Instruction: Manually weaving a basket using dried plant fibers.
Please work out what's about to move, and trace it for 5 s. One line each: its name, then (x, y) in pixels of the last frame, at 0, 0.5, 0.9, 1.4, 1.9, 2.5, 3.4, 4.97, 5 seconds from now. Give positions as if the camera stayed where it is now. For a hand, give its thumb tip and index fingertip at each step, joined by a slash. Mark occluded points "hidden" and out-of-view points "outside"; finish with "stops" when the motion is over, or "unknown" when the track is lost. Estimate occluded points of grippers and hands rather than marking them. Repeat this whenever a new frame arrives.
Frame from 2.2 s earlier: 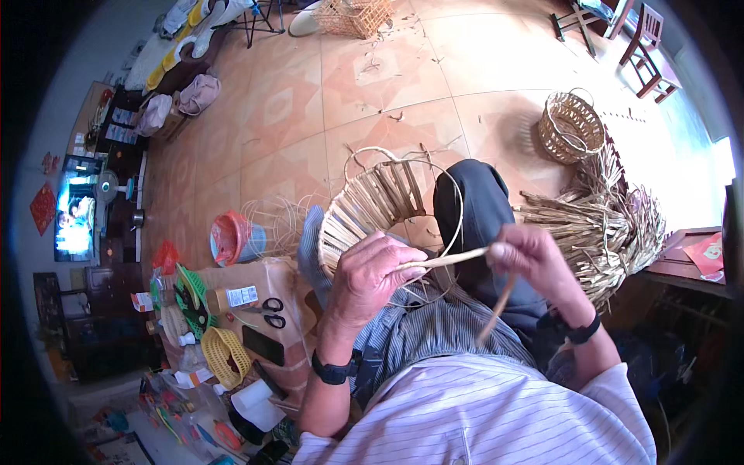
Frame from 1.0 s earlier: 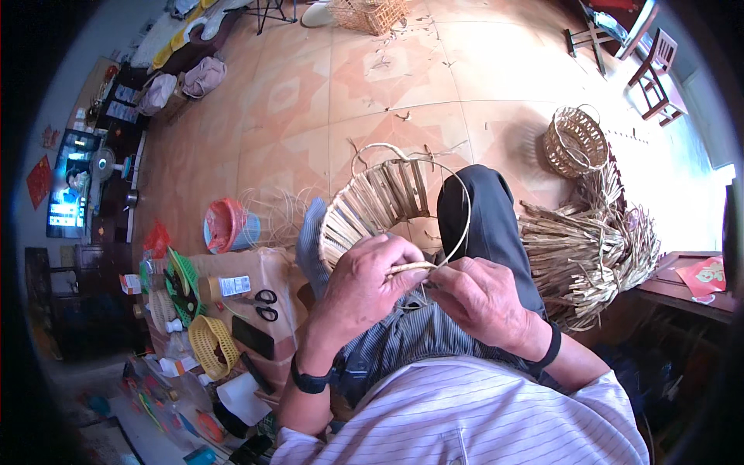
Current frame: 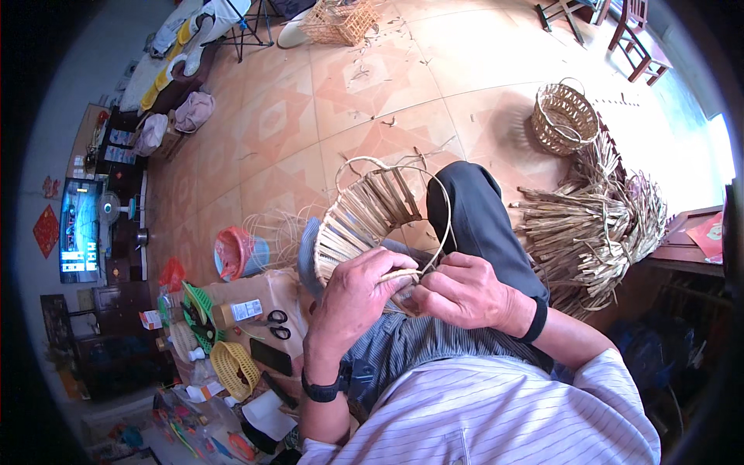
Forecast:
shorter dried fiber strip: (412, 277) (479, 287) (464, 208) (422, 208) (405, 267) (432, 322) (500, 264) (401, 213) (400, 213)
left hand: (408, 280)/(409, 264) (410, 281)/(414, 265) (414, 280)/(421, 254) (411, 280)/(405, 262) (391, 309)/(385, 290) (418, 275)/(411, 264) (424, 280)/(418, 269) stops
right hand: (419, 303)/(425, 295) (486, 280)/(469, 293) (453, 215)/(456, 223) (429, 235)/(438, 222) (413, 302)/(404, 288) (447, 334)/(452, 323) (473, 270)/(470, 267) (397, 237)/(398, 225) (398, 237)/(400, 226)

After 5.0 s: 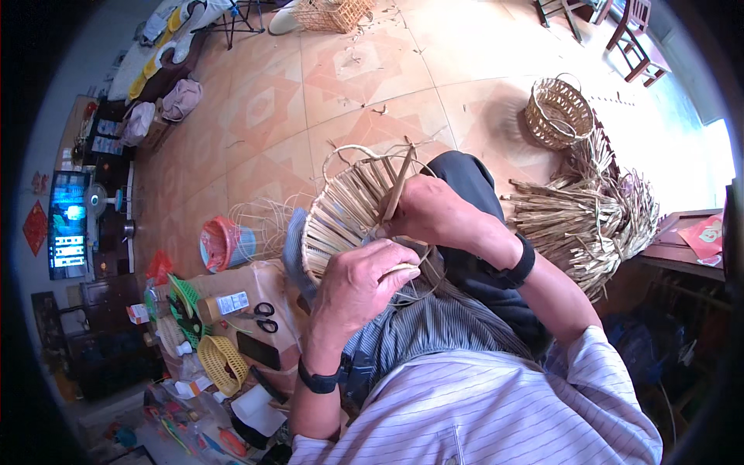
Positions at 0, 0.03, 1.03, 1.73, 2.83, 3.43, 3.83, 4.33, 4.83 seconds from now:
partly woven wire-frame basket: (363, 214) (362, 214) (372, 214) (372, 215) (371, 215) (373, 218) (373, 212) (371, 217) (367, 229)
shorter dried fiber strip: (392, 203) (391, 204) (407, 271) (442, 250) (417, 272) (450, 270) (415, 213) (430, 260) (455, 240)
left hand: (412, 273)/(410, 261) (413, 272)/(410, 261) (390, 302)/(380, 281) (404, 268)/(411, 247) (412, 290)/(417, 268) (412, 283)/(413, 271) (410, 285)/(419, 247) (429, 283)/(425, 257) (347, 313)/(344, 277)
right hand: (387, 228)/(388, 216) (388, 228)/(390, 217) (412, 300)/(412, 290) (463, 238)/(458, 260) (435, 287)/(442, 271) (455, 277)/(460, 272) (416, 213)/(418, 198) (441, 271)/(442, 252) (463, 240)/(477, 230)

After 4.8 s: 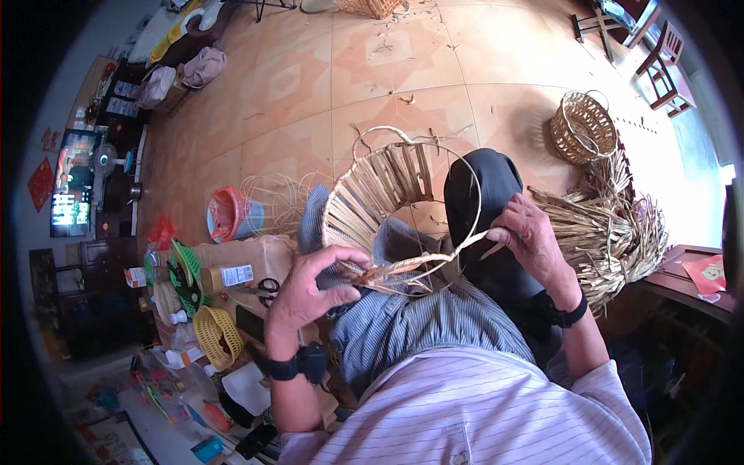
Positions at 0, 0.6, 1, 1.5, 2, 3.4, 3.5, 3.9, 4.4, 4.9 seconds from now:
partly woven wire-frame basket: (395, 214) (408, 223) (399, 229) (405, 220) (398, 228) (409, 235) (408, 238) (401, 240) stops
shorter dried fiber strip: (479, 237) (509, 186) (501, 177) stops
long dried fiber strip: hidden hidden hidden hidden hidden hidden hidden (590, 284) (596, 254) (583, 277)
left hand: (365, 298)/(364, 261) (407, 256)/(394, 236) (402, 253)/(390, 245) (407, 254)/(407, 244) (368, 241)/(361, 236) (362, 235)/(357, 239) (360, 237)/(352, 241) (347, 238)/(339, 244) (342, 237)/(334, 245) (341, 237)/(335, 245)
right hand: (486, 238)/(501, 231) (517, 173)/(530, 173) (490, 234)/(496, 226) (418, 280)/(427, 258) (409, 270)/(417, 263) (548, 260)/(551, 256) (557, 280)/(559, 277) (584, 289)/(585, 289) (589, 265)/(600, 254) (565, 281)/(567, 286)

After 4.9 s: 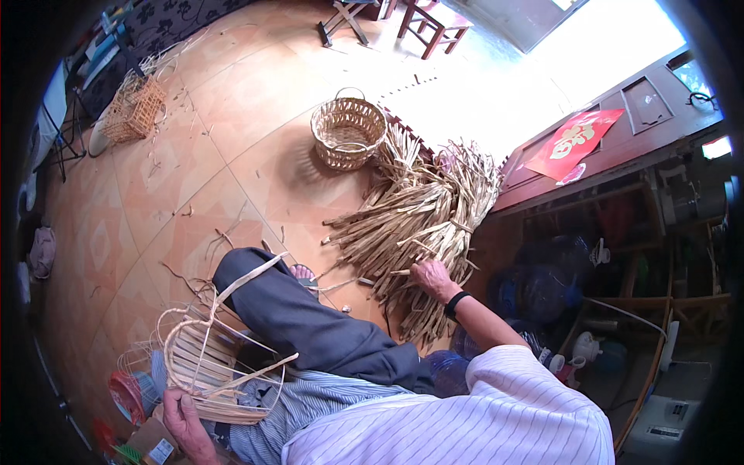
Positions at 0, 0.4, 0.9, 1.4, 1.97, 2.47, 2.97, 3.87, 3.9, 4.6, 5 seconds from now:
partly woven wire-frame basket: (221, 365) (222, 365) (219, 369) (206, 363) (207, 365) (204, 367) (209, 360) (209, 361) (208, 362) (185, 378) (207, 379)
long dried fiber strip: (428, 256) (421, 280) (389, 265) (310, 326) (348, 339) (339, 357) (343, 358) (339, 364) (337, 365) (289, 417) (222, 351)
left hand: (181, 394)/(185, 400) (182, 395)/(186, 398) (181, 397)/(186, 402) (176, 383)/(180, 386) (168, 358)/(173, 363) (241, 406)/(224, 400) (256, 405)/(249, 406) (270, 412)/(259, 400) (270, 412)/(259, 401) (207, 403)/(189, 394) (173, 363)/(169, 354)
right hand: (413, 272)/(419, 273) (382, 309)/(383, 306) (329, 290)/(326, 286) (265, 399)/(263, 389) (289, 391)/(303, 399) (270, 394)/(269, 401) (270, 399)/(278, 407) (263, 419)/(293, 428) (259, 421)/(291, 432) (240, 393)/(224, 390) (177, 382)/(177, 375)

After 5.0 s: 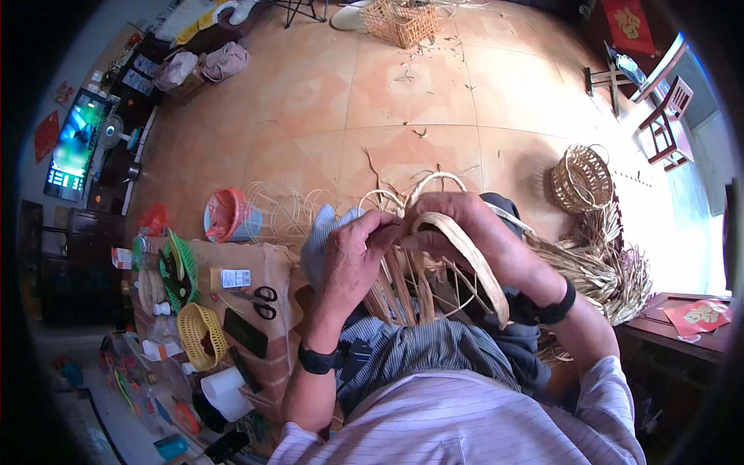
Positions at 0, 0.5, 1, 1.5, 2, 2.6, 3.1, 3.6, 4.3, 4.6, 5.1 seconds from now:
long dried fiber strip: (474, 258) (429, 124) (398, 90) (383, 122) (394, 226) (363, 239) (363, 219) (399, 184) (421, 187) (424, 276) (421, 279)
left hand: (394, 229)/(393, 220) (405, 247)/(396, 241) (407, 235)/(395, 246) (417, 267)/(405, 280) (416, 267)/(408, 264) (418, 269)/(401, 261) (417, 266)/(407, 262) (410, 258)/(397, 243) (416, 275)/(410, 266) (419, 272)/(411, 266) (412, 274)/(407, 267)
right hand: (409, 247)/(410, 242) (377, 129)/(372, 156) (360, 89)/(356, 114) (427, 61)/(400, 84) (388, 238)/(405, 225) (386, 267)/(390, 234) (393, 230)/(390, 209) (407, 207)/(409, 210) (417, 177)/(423, 167) (446, 291)/(460, 278) (419, 298)/(439, 283)

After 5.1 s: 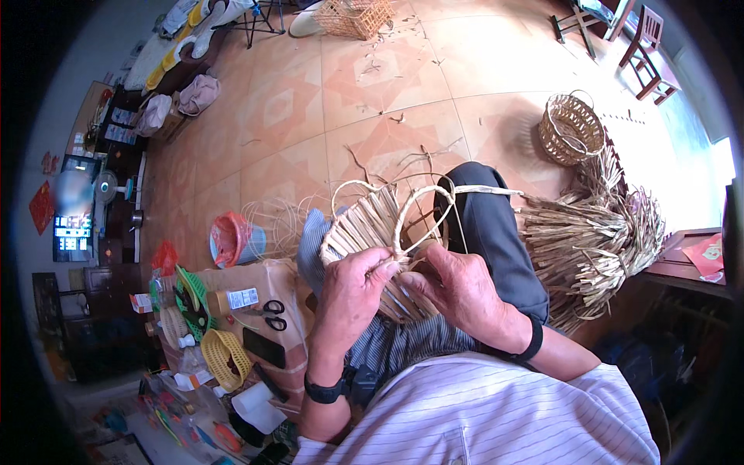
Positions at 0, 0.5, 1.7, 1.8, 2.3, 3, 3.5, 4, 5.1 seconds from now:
long dried fiber strip: (405, 265) (404, 264) (416, 282) (416, 281) (412, 266) (413, 268) (392, 288) (446, 207) (451, 187)
left hand: (393, 263)/(389, 256) (393, 264)/(386, 259) (399, 267)/(388, 251) (399, 270)/(390, 255) (407, 264)/(389, 252) (402, 262)/(387, 240) (398, 263)/(389, 250) (402, 261)/(392, 244) (402, 275)/(403, 245)
right hand: (407, 285)/(425, 265) (413, 269)/(422, 260) (420, 289)/(427, 312) (422, 283)/(425, 311) (424, 246)/(407, 276) (415, 269)/(408, 294) (394, 306)/(404, 308) (453, 198)/(425, 214) (462, 182)/(432, 202)

